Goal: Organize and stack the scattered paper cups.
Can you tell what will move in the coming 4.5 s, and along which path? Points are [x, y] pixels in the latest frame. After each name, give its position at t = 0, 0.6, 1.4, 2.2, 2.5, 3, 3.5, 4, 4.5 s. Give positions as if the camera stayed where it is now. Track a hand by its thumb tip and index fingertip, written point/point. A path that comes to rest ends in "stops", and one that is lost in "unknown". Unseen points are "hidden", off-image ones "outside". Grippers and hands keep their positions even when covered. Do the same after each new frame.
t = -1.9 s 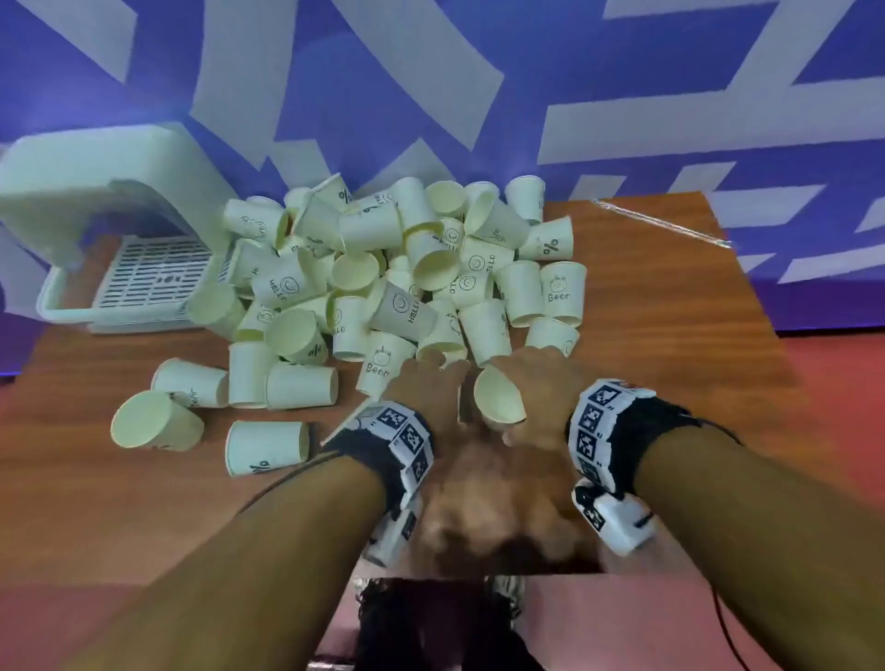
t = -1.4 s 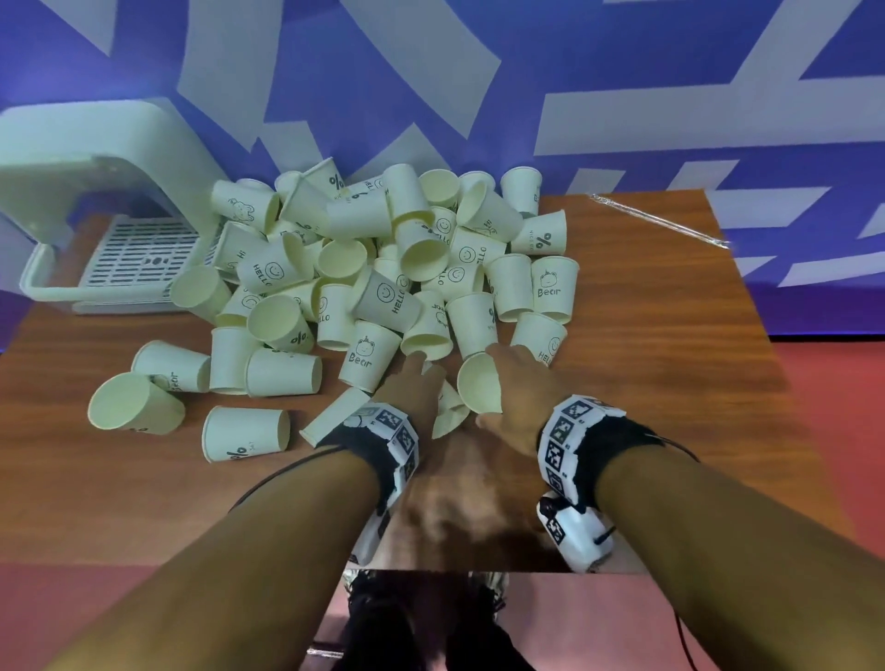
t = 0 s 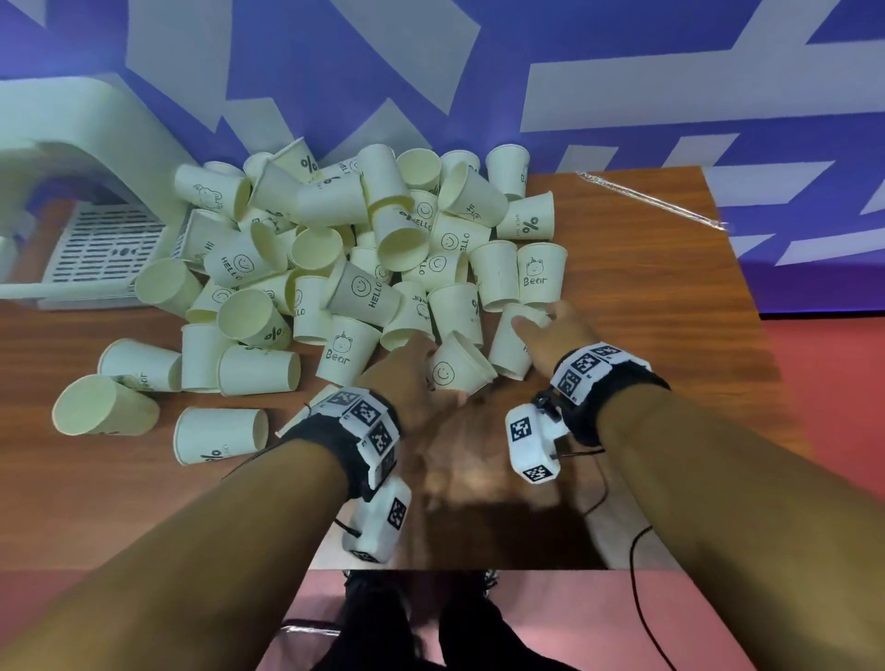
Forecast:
stack of white paper cups: [460, 365] [437, 364] [385, 327] [295, 286] [276, 302] [270, 317] [330, 323] [324, 343] [288, 385]
white paper cup: [516, 340] [490, 333] hidden hidden hidden hidden hidden hidden hidden
white paper cup: hidden hidden hidden hidden hidden [361, 268] [392, 321] [397, 320] [327, 349]
left hand: [463, 397]/[436, 350] [442, 395]/[420, 346] [382, 348]/[369, 303] [287, 318]/[285, 278] [265, 333]/[261, 296] [262, 345]/[259, 307] [324, 352]/[316, 310] [320, 376]/[300, 332] [272, 425]/[260, 367]
right hand: [512, 318]/[535, 313] [495, 309]/[499, 312] [434, 323]/[475, 312] [306, 256]/[322, 271] [347, 325]/[373, 255] [336, 262]/[389, 230] [389, 284]/[412, 296] [399, 306]/[415, 303] [337, 354]/[339, 337]

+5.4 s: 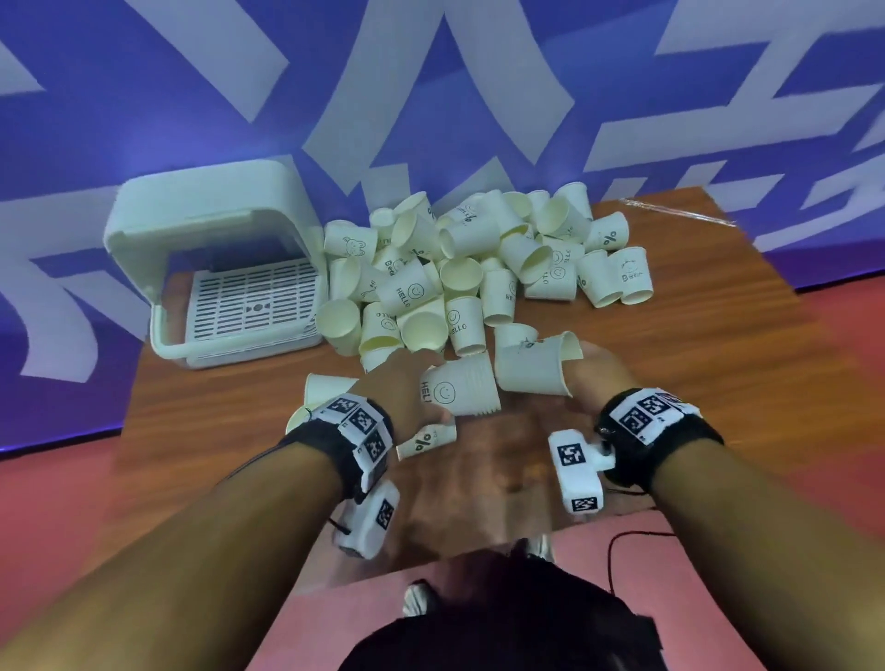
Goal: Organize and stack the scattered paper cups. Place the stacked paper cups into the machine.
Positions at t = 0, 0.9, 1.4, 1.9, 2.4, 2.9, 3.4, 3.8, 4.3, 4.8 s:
stack of white paper cups: [460, 386] [459, 344] [436, 317] [376, 336] [387, 339] [351, 346] [285, 373] [236, 395] [272, 397] [315, 394]
paper cup with percent sign: hidden hidden [445, 369] [424, 378] [471, 345] [390, 316] hidden hidden hidden hidden
left hand: [453, 416]/[443, 362] [450, 369]/[431, 330] [436, 350]/[412, 314] [360, 369]/[352, 328] [366, 371]/[362, 331] [327, 380]/[329, 331] [262, 408]/[272, 361] [216, 434]/[223, 386] [251, 431]/[268, 385] [288, 423]/[302, 384]
right hand: [550, 367]/[547, 353] [507, 326]/[529, 346] [454, 296]/[453, 289] [443, 391]/[441, 369] [464, 372]/[482, 340] [375, 339]/[431, 307] [301, 395]/[352, 364] [299, 443]/[344, 390] [290, 387]/[307, 393] [406, 467]/[405, 409]

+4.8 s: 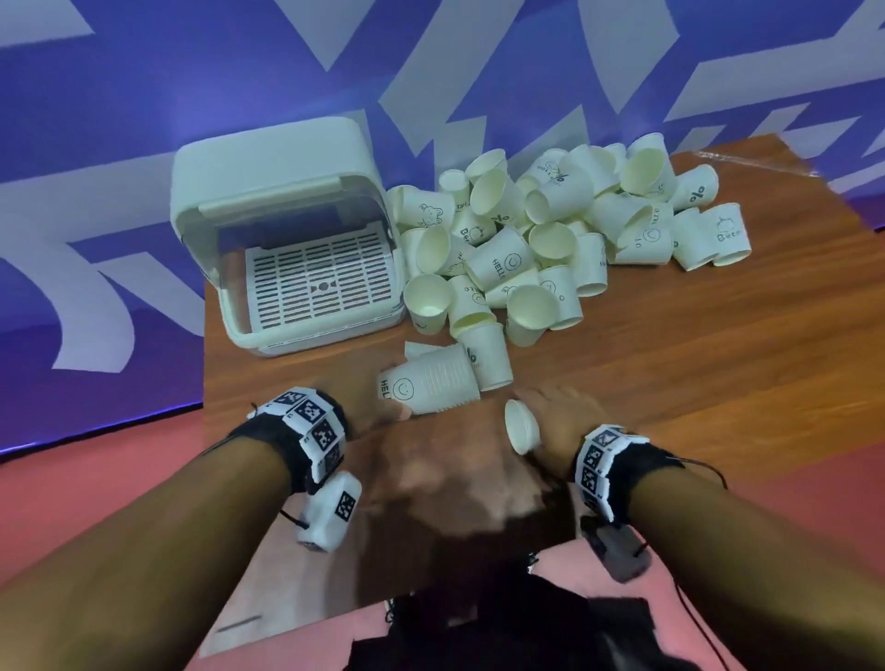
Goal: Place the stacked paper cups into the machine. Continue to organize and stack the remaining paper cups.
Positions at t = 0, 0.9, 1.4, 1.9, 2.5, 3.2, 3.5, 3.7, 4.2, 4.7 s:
stack of white paper cups: [431, 380] [337, 274] [260, 255] [247, 251] stops
stack of white paper cups: hidden hidden hidden hidden [435, 393] [429, 394] [428, 366] [433, 339] [462, 314] [481, 325]
paper cup with percent sign: [485, 354] [485, 354] [485, 354] [485, 354] [485, 354] [481, 356] [474, 366] [473, 331] [494, 293] hidden
left hand: [409, 413]/[413, 370] [319, 309]/[311, 266] [260, 276]/[247, 245] [262, 292]/[249, 257] [443, 433]/[423, 370] [437, 412]/[410, 367] [429, 387]/[421, 336] [445, 349]/[429, 296] [489, 343]/[468, 266] [505, 343]/[467, 294]
right hand: [525, 450]/[511, 389] [348, 260]/[357, 256] [260, 235]/[264, 239] [262, 240]/[274, 247] [455, 320]/[455, 328] [472, 358]/[489, 325] [467, 366]/[485, 339] [469, 326]/[491, 302] [499, 301]/[522, 261] [526, 319]/[533, 272]

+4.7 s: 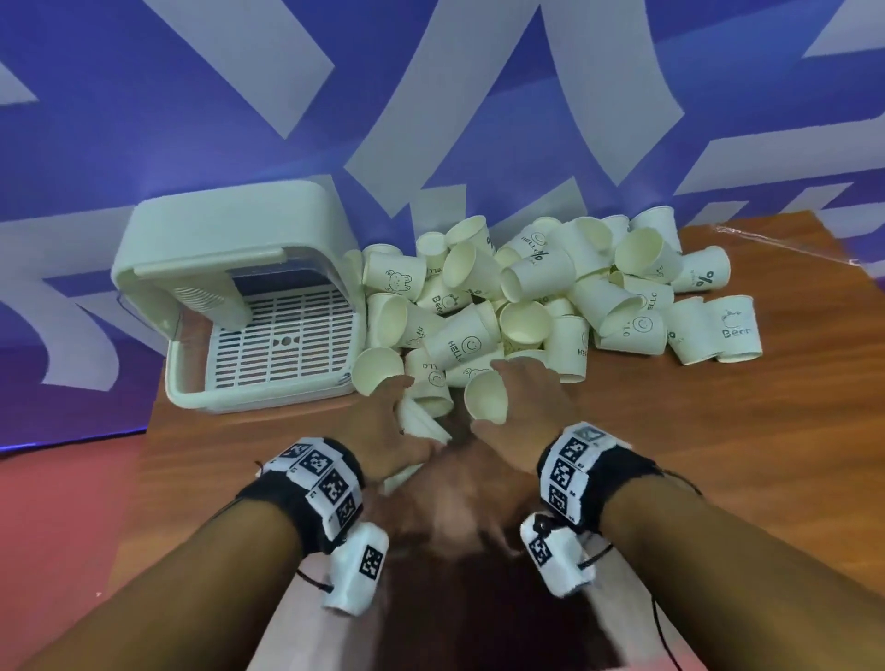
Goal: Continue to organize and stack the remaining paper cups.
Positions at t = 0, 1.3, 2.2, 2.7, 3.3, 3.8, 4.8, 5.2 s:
stack of white paper cups: [420, 422] [394, 392] [328, 421] [326, 398] [342, 395] [349, 380] [342, 422] [413, 400]
white paper cup: [397, 321] [397, 321] hidden hidden [385, 328] [383, 340] hidden hidden
white paper cup: hidden hidden hidden [418, 393] [418, 393] [418, 393] [404, 409] hidden
left hand: [440, 450]/[414, 381] [416, 418]/[388, 353] [343, 450]/[319, 391] [340, 430]/[325, 365] [358, 421]/[332, 357] [369, 414]/[347, 354] [348, 462]/[341, 387] [414, 444]/[419, 367]
right hand: [474, 419]/[494, 361] [488, 346]/[459, 306] [371, 394]/[357, 343] [365, 367]/[371, 307] [399, 355]/[376, 297] [380, 332]/[392, 297] [426, 376]/[429, 373] [434, 355]/[436, 341]

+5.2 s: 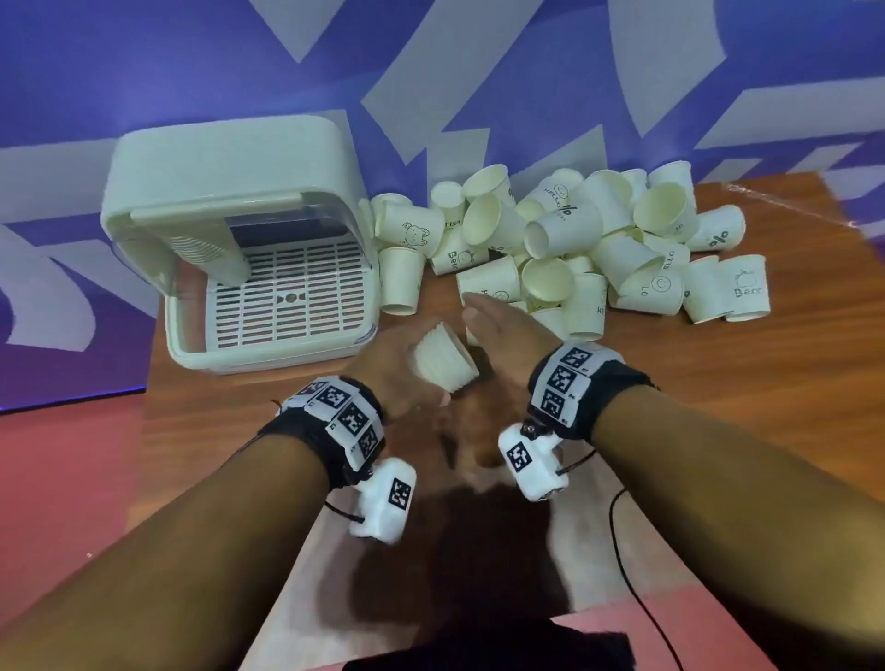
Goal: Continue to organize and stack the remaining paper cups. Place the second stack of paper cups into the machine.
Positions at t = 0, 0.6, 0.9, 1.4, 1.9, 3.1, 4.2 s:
stack of white paper cups: [444, 358] [439, 358] [510, 377] [479, 379] [538, 329] [550, 316] [282, 256]
white paper cup: [548, 322] [493, 334] hidden hidden hidden hidden hidden
paper cup with hello smiley: hidden hidden [564, 328] [535, 358] hidden hidden hidden
left hand: [447, 402]/[449, 325] [458, 395]/[443, 322] [523, 414]/[505, 378] [492, 427]/[484, 372] [575, 369]/[553, 309] [562, 361]/[555, 277] [262, 287]/[253, 268]
right hand: [465, 312]/[462, 298] [512, 343]/[499, 306] [508, 332]/[495, 310] [532, 337]/[556, 351] [568, 307]/[547, 303] [582, 262]/[557, 267] [276, 265]/[286, 266]

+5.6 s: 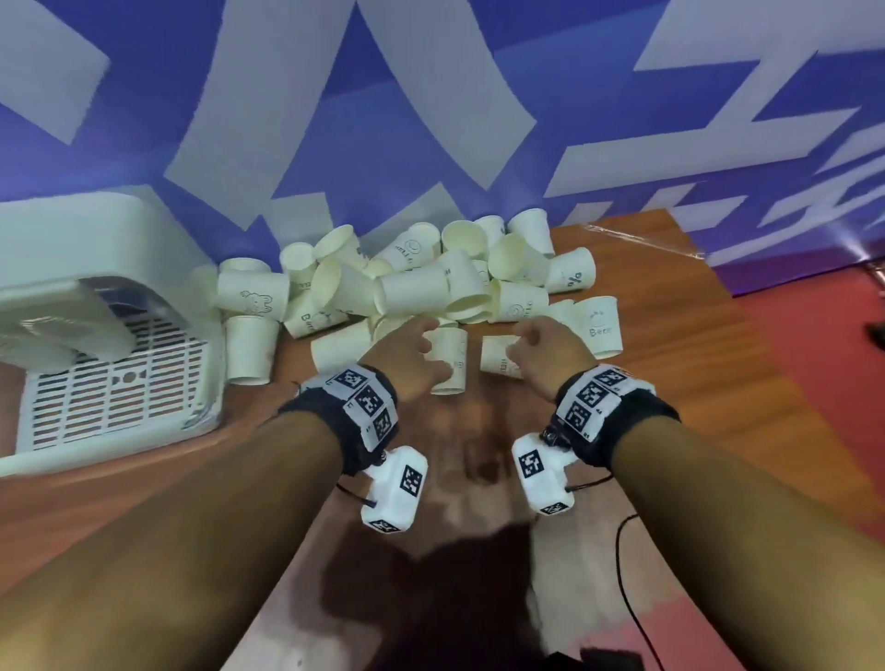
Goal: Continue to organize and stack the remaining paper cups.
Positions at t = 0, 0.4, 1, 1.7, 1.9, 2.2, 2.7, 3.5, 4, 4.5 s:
stack of white paper cups: [445, 360] [462, 345] [472, 357] [511, 365] [493, 384] [519, 374] [520, 354] [521, 331] [524, 346] [535, 336]
paper cup with bear print: [597, 327] [651, 291] [672, 266] hidden hidden hidden hidden hidden hidden hidden
paper cup with hello smiley: [501, 356] [501, 356] [501, 356] [530, 413] [524, 415] [533, 370] hidden hidden hidden hidden
paper cup with percent sign: [568, 270] [568, 270] [568, 270] [568, 270] [568, 270] [568, 270] [568, 270] [597, 285] [584, 309] [570, 334]
left hand: [448, 368]/[435, 322] [479, 372]/[460, 347] [466, 372]/[443, 338] [519, 399]/[498, 346] [504, 422]/[488, 360] [513, 399]/[518, 367] [523, 384]/[509, 341] [530, 357]/[508, 314] [524, 384]/[522, 340] [522, 357]/[521, 321]
right hand: [512, 344]/[512, 331] [594, 326]/[611, 288] [598, 289]/[621, 270] [540, 404]/[536, 353] [555, 440]/[543, 402] [554, 389]/[531, 334] [550, 324]/[565, 305] [551, 287]/[546, 274] [557, 306]/[545, 271] [574, 323]/[564, 305]

